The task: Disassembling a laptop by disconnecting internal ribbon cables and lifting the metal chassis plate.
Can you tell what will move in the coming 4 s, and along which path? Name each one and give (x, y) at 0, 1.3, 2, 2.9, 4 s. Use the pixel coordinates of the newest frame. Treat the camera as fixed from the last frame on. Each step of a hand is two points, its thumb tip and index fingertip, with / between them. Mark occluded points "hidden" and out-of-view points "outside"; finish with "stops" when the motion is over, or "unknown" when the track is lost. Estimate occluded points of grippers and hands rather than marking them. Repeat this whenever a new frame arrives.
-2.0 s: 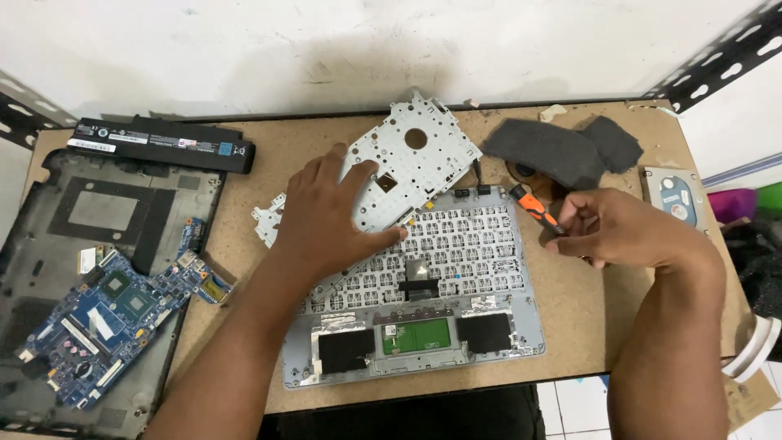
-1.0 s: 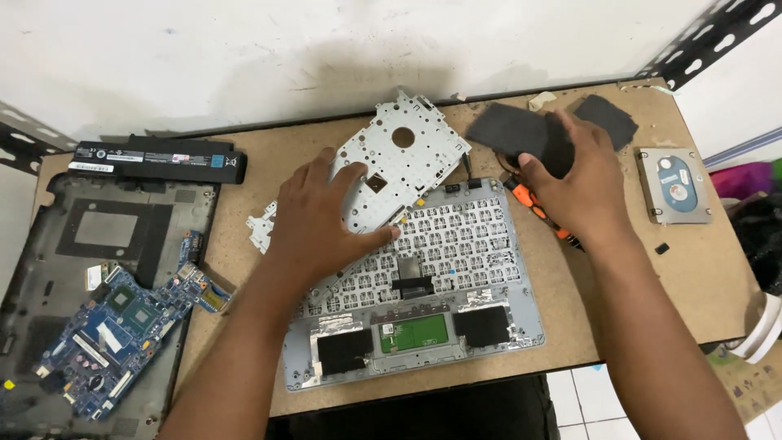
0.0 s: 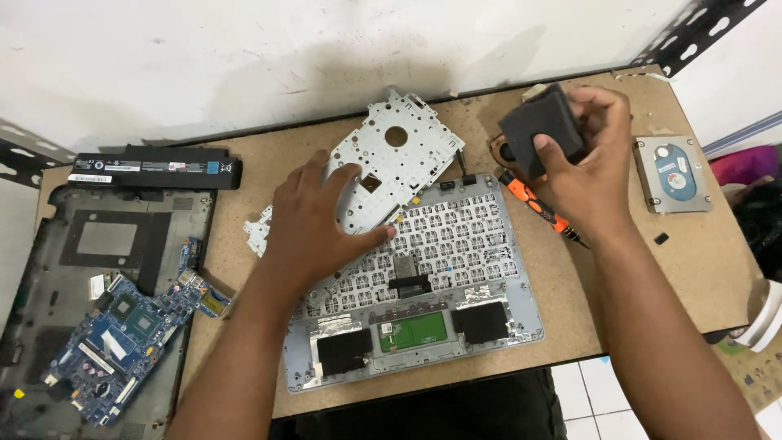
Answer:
perforated metal chassis plate: (365, 176) (365, 176) (366, 175) (341, 162) (340, 148)
dark grey rectangular foam pad: (541, 130) (498, 186) (497, 178) (484, 172) (479, 172)
left hand: (390, 231)/(358, 169) (391, 232)/(358, 169) (396, 232)/(360, 170) (351, 214)/(327, 151) (312, 134)/(314, 136)
right hand: (541, 143)/(575, 101) (501, 189)/(502, 178) (499, 175)/(499, 163) (500, 178)/(487, 161) (500, 182)/(485, 161)

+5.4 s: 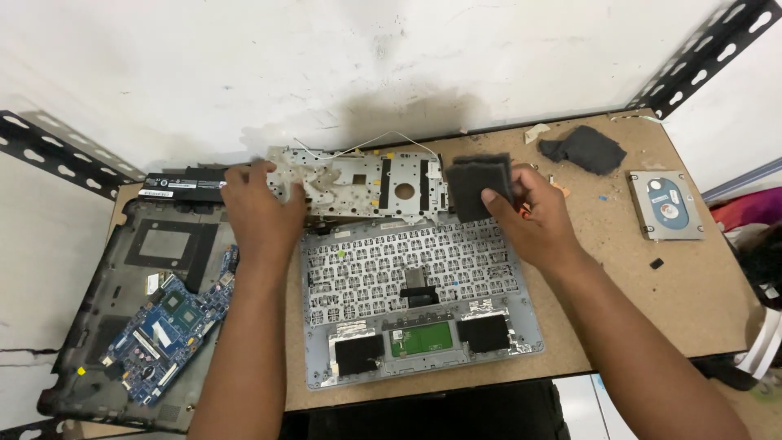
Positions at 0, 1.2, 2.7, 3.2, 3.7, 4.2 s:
perforated metal chassis plate: (352, 183) (356, 181) (372, 172) stops
dark grey rectangular foam pad: (480, 187) (462, 200) (462, 179) (434, 213) (413, 215) (413, 222)
left hand: (292, 187)/(272, 171) (278, 202)/(274, 170) (274, 171)/(295, 191) (273, 169)/(288, 195) (276, 171)/(289, 191) (283, 172)/(291, 190)
right hand: (489, 193)/(493, 193) (456, 197)/(474, 212) (468, 171)/(464, 177) (433, 223)/(430, 210) (430, 216)/(424, 197) (402, 235)/(401, 210)

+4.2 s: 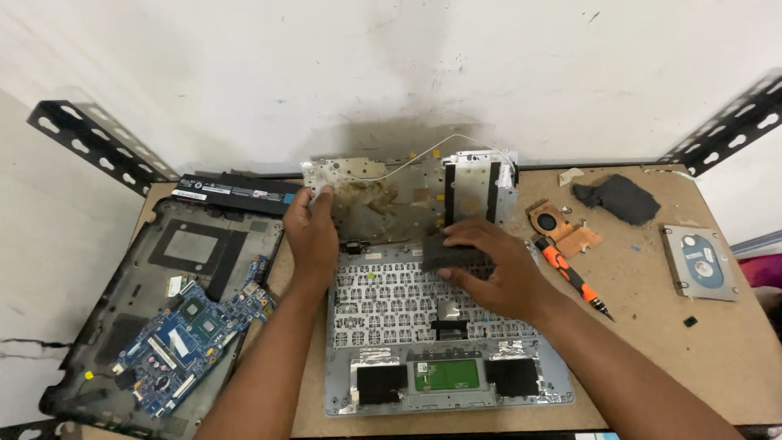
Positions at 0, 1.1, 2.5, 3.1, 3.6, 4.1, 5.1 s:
dark grey rectangular foam pad: (453, 253) (474, 237) (476, 234) (477, 231) (479, 234) (469, 247) (468, 247)
right hand: (441, 265)/(442, 240) (466, 240)/(468, 226) (469, 234)/(472, 229) (469, 231)/(475, 221) (474, 238)/(477, 225) (463, 253)/(463, 244) (464, 254)/(465, 241)

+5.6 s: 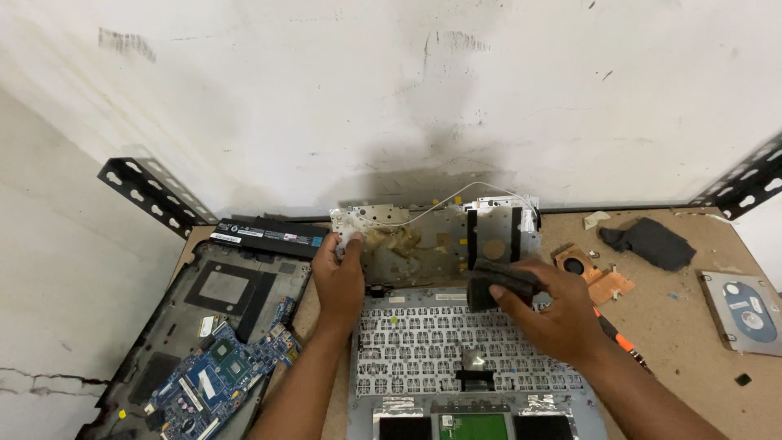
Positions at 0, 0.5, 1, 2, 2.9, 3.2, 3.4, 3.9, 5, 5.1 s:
dark grey rectangular foam pad: (500, 284) (489, 298) (497, 280) (501, 256) (485, 281) (496, 259) (494, 268) (516, 259) (529, 278) (531, 261)
right hand: (497, 290)/(499, 283) (485, 297)/(486, 285) (490, 285)/(493, 269) (505, 277)/(501, 259) (496, 292)/(484, 280) (510, 281)/(501, 265) (512, 282)/(505, 272) (536, 272)/(531, 271) (555, 274)/(550, 284) (558, 265)/(550, 277)

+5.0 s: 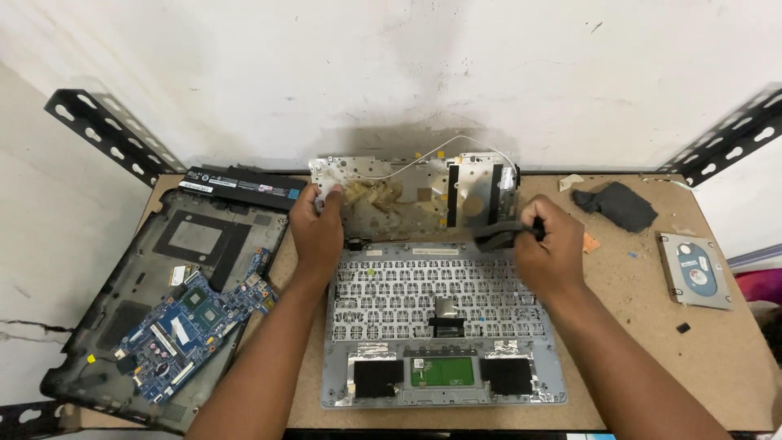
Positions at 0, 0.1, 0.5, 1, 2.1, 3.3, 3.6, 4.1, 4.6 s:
dark grey rectangular foam pad: (503, 233) (507, 216) (502, 216) (494, 213) (453, 224) (447, 216) (433, 219) (435, 227) (444, 229)
right hand: (528, 230)/(523, 239) (532, 221)/(524, 232) (527, 223)/(519, 230) (522, 224)/(513, 229) (484, 236)/(465, 236) (473, 231)/(460, 228) (458, 240)/(447, 233) (458, 248)/(443, 235) (463, 242)/(445, 228)

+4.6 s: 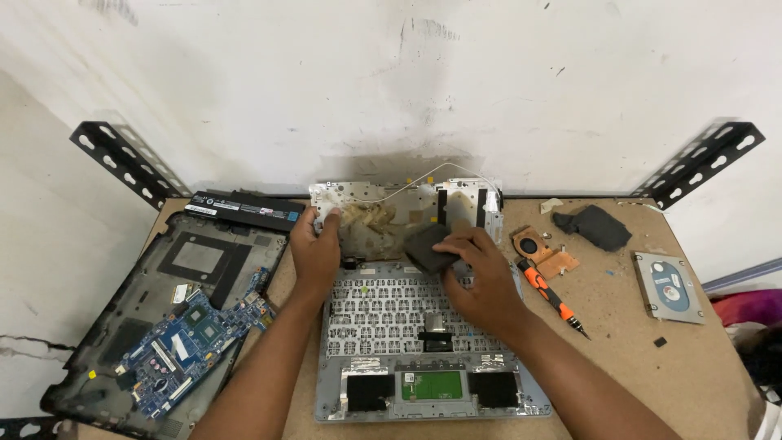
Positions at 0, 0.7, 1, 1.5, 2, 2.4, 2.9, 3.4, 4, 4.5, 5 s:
dark grey rectangular foam pad: (431, 248) (432, 241) (436, 238) (438, 237) (442, 240) (436, 249) (446, 249) (466, 223) (454, 231) (460, 221) (460, 229)
right hand: (450, 260)/(433, 247) (443, 260)/(441, 247) (443, 264)/(436, 240) (452, 258)/(441, 249) (455, 256)/(448, 246) (449, 265)/(440, 255) (454, 259)/(448, 250) (482, 242)/(473, 239) (468, 245)/(469, 246) (478, 242)/(479, 248) (480, 244)/(480, 251)

